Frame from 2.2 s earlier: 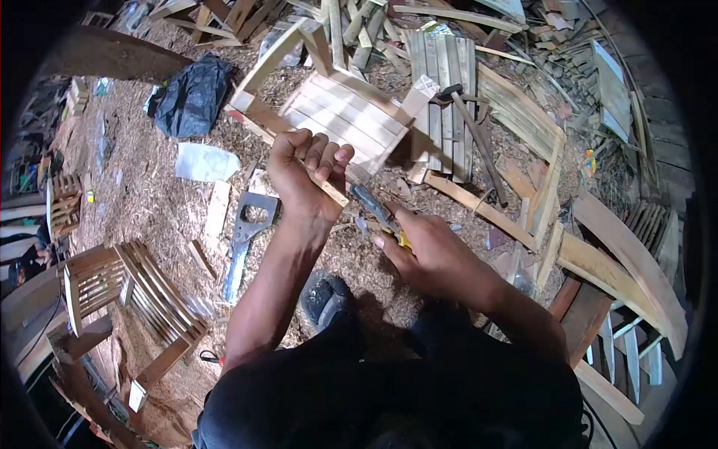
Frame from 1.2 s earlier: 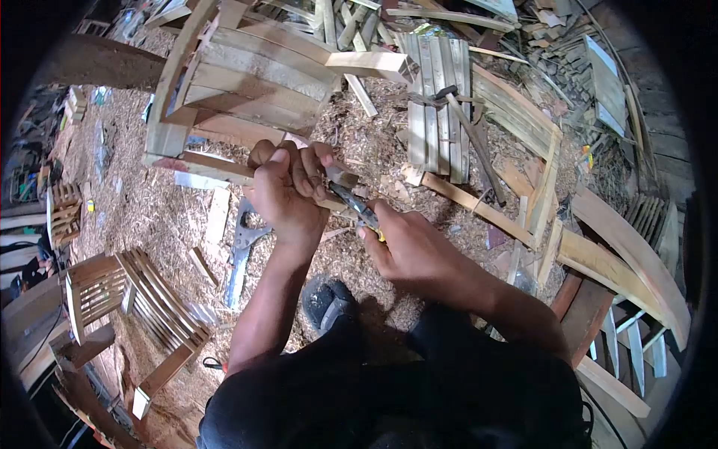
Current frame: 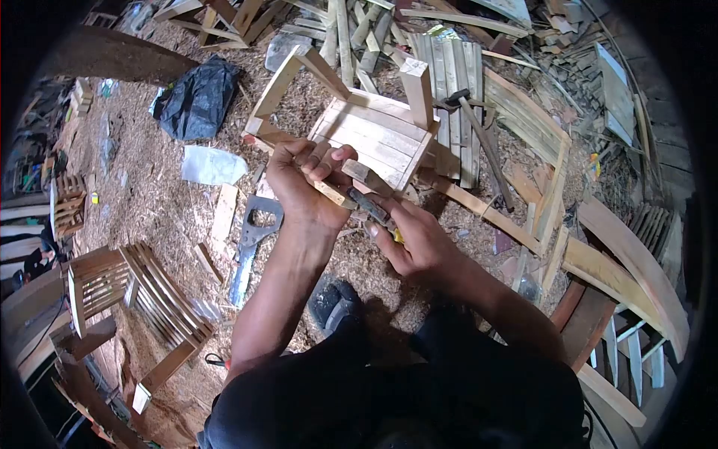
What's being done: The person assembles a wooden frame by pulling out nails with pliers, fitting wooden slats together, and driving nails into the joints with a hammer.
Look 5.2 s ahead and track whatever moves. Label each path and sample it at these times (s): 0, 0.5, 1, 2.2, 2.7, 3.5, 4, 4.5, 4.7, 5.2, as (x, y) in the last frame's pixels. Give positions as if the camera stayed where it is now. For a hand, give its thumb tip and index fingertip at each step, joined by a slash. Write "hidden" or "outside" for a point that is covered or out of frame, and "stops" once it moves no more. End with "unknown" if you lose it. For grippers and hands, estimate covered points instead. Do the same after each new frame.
small wooden slatted frame: (357, 132) (360, 138) (332, 116) (280, 113) (333, 140) (344, 147) (342, 148) (309, 125) (293, 118) (275, 114)
yellow-handled pliers: (379, 214) (384, 217) (378, 235) (371, 220) (397, 226) (372, 217) stops
left hand: (302, 139)/(294, 168) (310, 141)/(302, 167) (305, 142)/(295, 169) (299, 163)/(301, 185) (303, 164)/(299, 189) (302, 156)/(297, 182) (301, 156)/(297, 181) (299, 154)/(297, 183) (301, 156)/(302, 180) (295, 161)/(297, 184)
right hand: (378, 230)/(371, 199) (381, 232)/(374, 201) (375, 254)/(382, 252) (390, 245)/(384, 212) (398, 246)/(393, 213) (384, 238)/(383, 211) (376, 241)/(374, 221) (385, 240)/(383, 211) (385, 237)/(385, 212) (376, 239)/(380, 227)

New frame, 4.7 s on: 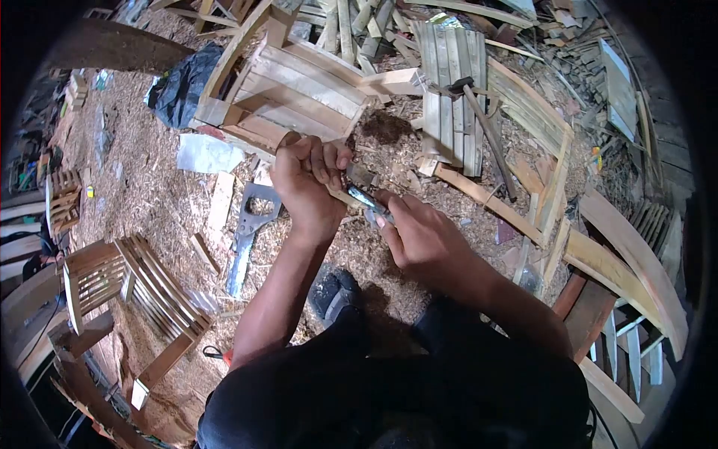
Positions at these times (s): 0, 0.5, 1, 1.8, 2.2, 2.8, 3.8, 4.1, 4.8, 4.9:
small wooden slatted frame: (294, 99) (276, 94) (270, 91) (340, 125) (362, 137) (368, 138) (358, 127) (358, 136) (373, 160) (375, 160)
yellow-handled pliers: (370, 203) (372, 204) (377, 207) (372, 200) (374, 205) (376, 205) (415, 163) (416, 162) (424, 164) (425, 165)
left hand: (302, 139)/(303, 164) (297, 144)/(298, 167) (281, 137)/(282, 167) (288, 128)/(284, 154) (293, 138)/(291, 159) (305, 139)/(301, 159) (314, 123)/(311, 151) (320, 163)/(328, 183) (374, 198)/(355, 153) (386, 195)/(367, 145)
right hand: (389, 224)/(388, 198) (380, 226)/(383, 213) (383, 224)/(389, 215) (367, 220)/(370, 206) (367, 225)/(374, 216) (368, 221)/(365, 202) (383, 175)/(400, 151) (389, 174)/(400, 145) (403, 186)/(407, 155) (404, 187)/(409, 154)

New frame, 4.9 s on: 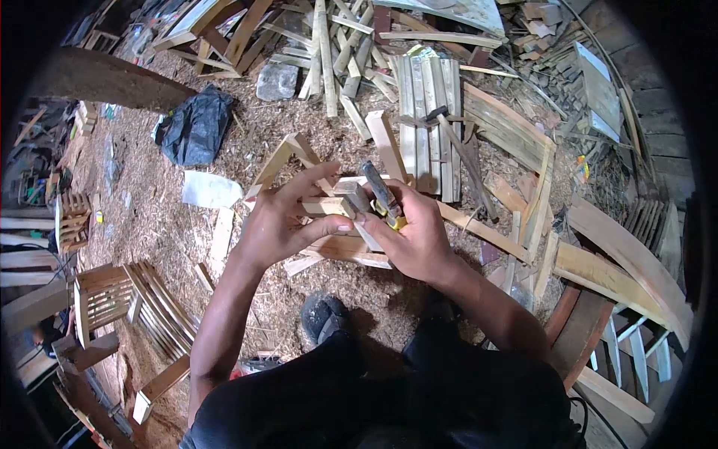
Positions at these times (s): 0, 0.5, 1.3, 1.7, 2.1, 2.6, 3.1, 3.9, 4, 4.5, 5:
small wooden slatted frame: (340, 196) (340, 194) (352, 209) (345, 201) (341, 211) (338, 196) (337, 199) (333, 208) (333, 208) (337, 212) (339, 196)
yellow-handled pliers: (384, 198) (402, 182) (407, 174) (415, 153) (412, 160) (411, 155) (409, 163) (406, 168) (406, 168) (399, 171) (411, 167)
left hand: (349, 226)/(334, 184) (369, 211)/(356, 178) (368, 201)/(361, 170) (371, 180)/(373, 141) (371, 181)/(370, 137) (364, 164)/(377, 143) (364, 165)/(371, 151) (367, 174)/(368, 158) (367, 175)/(367, 158) (368, 175)/(370, 156) (352, 182)/(342, 134)
right hand: (366, 218)/(370, 189) (376, 205)/(380, 182) (392, 190)/(388, 172) (386, 166)/(387, 157) (383, 170)/(387, 158) (384, 164)/(386, 157) (384, 174)/(387, 171) (376, 183)/(380, 170) (374, 186)/(380, 173) (372, 185)/(377, 175) (374, 177)/(385, 157)

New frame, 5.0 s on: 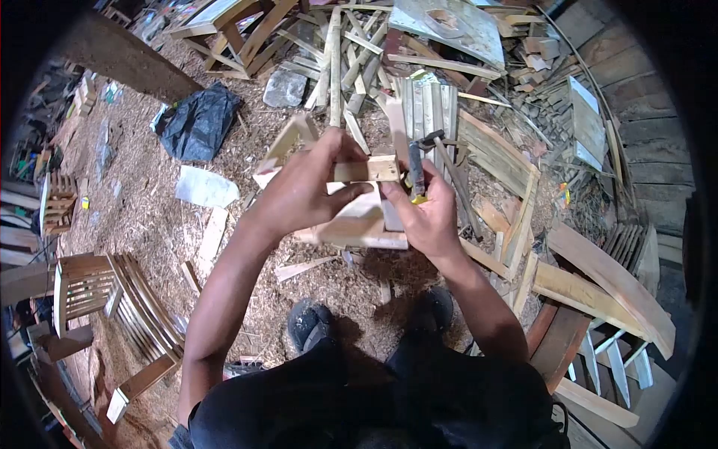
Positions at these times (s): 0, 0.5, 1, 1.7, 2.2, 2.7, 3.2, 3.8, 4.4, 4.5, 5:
small wooden slatted frame: (350, 202) (348, 177) (322, 187) (308, 171) (291, 174) (287, 172) (286, 165) (293, 162) (292, 165) stops
yellow-handled pliers: (417, 182) (398, 211) (397, 193) (404, 203) (390, 253) (386, 240) (377, 232) (364, 229) (372, 229) (376, 227) (377, 225)
left hand: (363, 190)/(361, 144) (357, 224)/(365, 186) (353, 231)/(364, 172) (329, 232)/(327, 219) (336, 235)/(322, 220) (328, 226)/(318, 223) (323, 224)/(306, 221) (325, 223)/(305, 220) (326, 224)/(312, 218) stops
right hand: (384, 188)/(394, 171) (382, 211)/(384, 191) (373, 206)/(376, 187) (380, 211)/(385, 190) (381, 274)/(379, 254) (401, 254)/(397, 233) (406, 250)/(386, 223) (407, 248)/(382, 217) (376, 250)/(378, 224) (378, 245)/(381, 223) (398, 238)/(382, 213)

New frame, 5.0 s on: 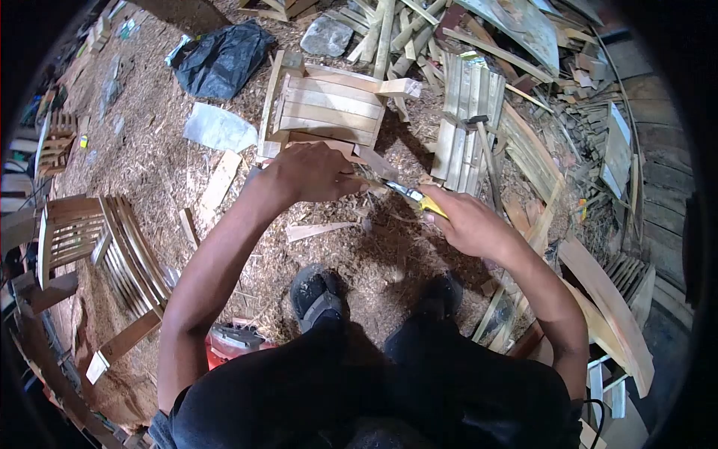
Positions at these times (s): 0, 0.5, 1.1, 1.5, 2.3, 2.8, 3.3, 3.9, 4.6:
small wooden slatted frame: (328, 116) (330, 116) (345, 121) (362, 126) (366, 141) (368, 143) (374, 118) (378, 114) (389, 111)
yellow-handled pliers: (417, 199) (414, 197) (410, 205) (459, 173) (441, 167) (425, 192) (457, 156) (479, 141) (486, 161)
left hand: (361, 186)/(344, 179) (358, 189)/(342, 181) (347, 181)/(326, 161) (367, 165)/(345, 151) (324, 191)/(275, 124) (346, 190)/(320, 161) (358, 164)/(326, 128) (345, 132)/(308, 107) (405, 165)/(424, 105)
right hand: (437, 217)/(424, 187) (421, 213)/(423, 188) (422, 208)/(396, 200) (430, 200)/(434, 177) (413, 186)/(417, 164) (397, 204)/(436, 183) (423, 169)/(432, 166) (439, 154)/(444, 149) (435, 175)/(451, 145)

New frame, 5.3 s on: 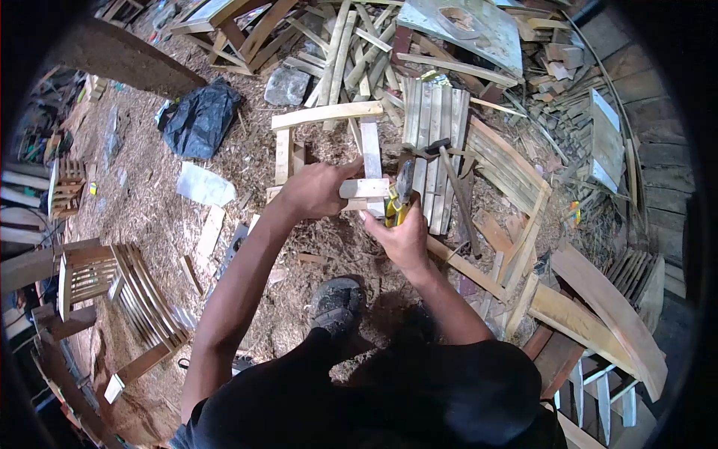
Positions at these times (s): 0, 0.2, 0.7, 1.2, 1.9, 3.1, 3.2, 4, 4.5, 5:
small wooden slatted frame: (330, 163) (330, 162) (332, 164) (332, 164) (330, 164) (332, 163) (331, 163) (334, 229) (327, 201) (327, 188)
yellow-handled pliers: (401, 196) (402, 197) (427, 211) (437, 224) stops
hammer with wooden handle: (455, 185) (455, 185) (455, 185) (455, 180) (420, 225) (406, 227) (411, 223) (390, 201) (393, 170) (453, 194)
left hand: (343, 199)/(363, 159) (352, 208)/(364, 160) (385, 215)/(400, 178) (423, 223)/(434, 199) (362, 218)/(355, 164) (354, 202)/(347, 187) (355, 199)/(347, 184) (333, 316)/(339, 272) (270, 218)/(278, 213) (301, 254)/(311, 239)
right hand: (365, 215)/(393, 186) (366, 215)/(392, 187) (413, 222)/(433, 211) (453, 207)/(462, 194) (448, 273)/(448, 252) (435, 267)/(442, 243) (428, 258)/(435, 237) (383, 258)/(387, 242) (385, 230)/(388, 213) (437, 211)/(434, 209)

